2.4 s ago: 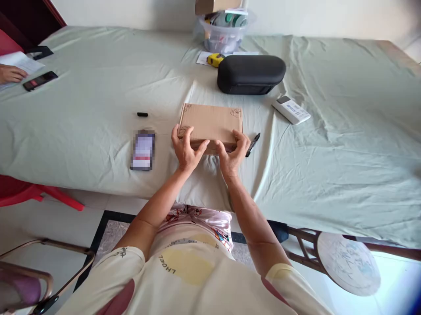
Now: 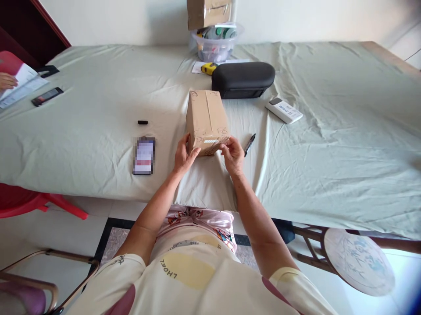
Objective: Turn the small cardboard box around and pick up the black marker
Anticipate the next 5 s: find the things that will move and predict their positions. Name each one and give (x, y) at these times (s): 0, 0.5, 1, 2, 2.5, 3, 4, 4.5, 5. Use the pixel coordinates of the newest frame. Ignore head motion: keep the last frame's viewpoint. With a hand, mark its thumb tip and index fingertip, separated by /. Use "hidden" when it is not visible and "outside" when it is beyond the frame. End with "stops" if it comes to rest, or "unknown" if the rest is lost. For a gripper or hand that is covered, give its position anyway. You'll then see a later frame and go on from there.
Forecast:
right hand: (220, 144)/(221, 135) (214, 152)/(212, 143) (213, 152)/(213, 146) (206, 153)/(223, 130) (216, 149)/(214, 141) (204, 155)/(200, 149) (238, 139)/(242, 129) (241, 138)/(236, 135) (244, 137)/(237, 130)

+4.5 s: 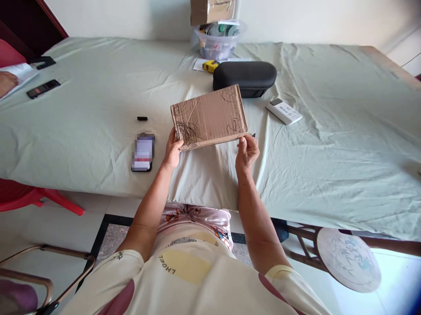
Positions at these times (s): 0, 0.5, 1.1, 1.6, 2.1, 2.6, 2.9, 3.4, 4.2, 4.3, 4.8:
small cardboard box with scribbles: (209, 117) (210, 117) (214, 121) (215, 126) (211, 121) (209, 126) (209, 123) (209, 123) (213, 123) (212, 123) (203, 123)
left hand: (182, 140)/(181, 125) (177, 135)/(185, 129) (195, 144)/(184, 125) (205, 145)/(182, 134) (194, 140)/(178, 132) (180, 135)/(178, 135) (184, 141)/(179, 136) (184, 144)/(179, 138) (198, 149)/(180, 132) (196, 149)/(179, 132) (189, 137)/(167, 126)
right hand: (242, 137)/(236, 134) (245, 136)/(238, 129) (239, 138)/(240, 132) (214, 144)/(239, 133) (234, 140)/(234, 135) (238, 138)/(235, 139) (231, 143)/(229, 140) (228, 147)/(228, 144) (210, 145)/(242, 131) (213, 145)/(240, 130) (221, 143)/(226, 138)

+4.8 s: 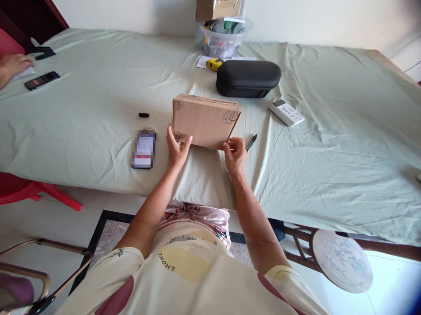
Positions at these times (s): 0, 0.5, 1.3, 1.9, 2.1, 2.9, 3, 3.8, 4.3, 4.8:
small cardboard box with scribbles: (205, 122) (205, 119) (198, 113) (195, 113) (213, 115) stops
left hand: (190, 135)/(169, 123) (178, 131)/(167, 120) (175, 131)/(152, 114) (183, 134)/(169, 115) (190, 137)/(183, 125) (192, 148)/(185, 138) (194, 148)/(186, 141) (188, 147)/(188, 143) (192, 145)/(181, 126) (195, 141)/(183, 123)
right hand: (223, 142)/(228, 137) (222, 143)/(242, 125) (228, 140)/(226, 144) (219, 144)/(221, 153) (217, 146)/(220, 152) (216, 147)/(219, 151) (215, 147)/(220, 150) (217, 148)/(224, 141) (224, 140)/(238, 124) (222, 127)/(237, 101)

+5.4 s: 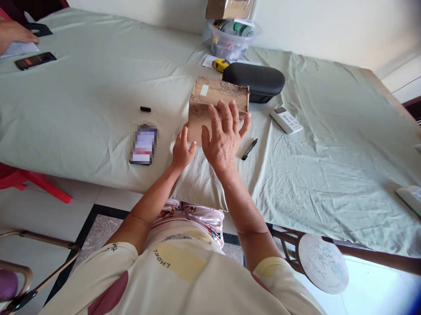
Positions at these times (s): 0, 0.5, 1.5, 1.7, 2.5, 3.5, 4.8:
small cardboard box with scribbles: (216, 109) (219, 107) (218, 112) (218, 113) (216, 112) (217, 112) (228, 113)
black marker: (249, 149) (249, 149) (249, 149) (249, 149) (249, 149) (249, 149) (275, 138)
left hand: (195, 141)/(188, 123) (200, 136)/(191, 119) (203, 125)/(191, 100) (203, 126)/(191, 101) (195, 137)/(189, 131) (200, 111)/(201, 93) (199, 144)/(199, 127)
right hand: (204, 126)/(206, 104) (202, 119)/(199, 101) (226, 126)/(233, 100) (228, 137)/(247, 115) (216, 149)/(219, 146) (218, 144)/(222, 141) (255, 144)/(278, 129)

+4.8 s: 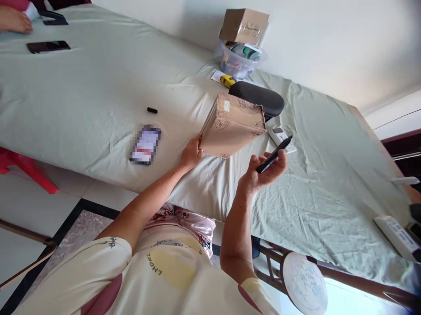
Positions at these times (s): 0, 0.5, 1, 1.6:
black marker: (274, 155) (223, 149) (242, 145) (245, 153)
left hand: (199, 150)/(201, 134) (199, 150)/(202, 135) (198, 150)/(200, 135) (190, 145)/(193, 131)
right hand: (255, 158)/(276, 147) (217, 153)/(217, 145) (239, 148)/(238, 139) (237, 157)/(241, 152)

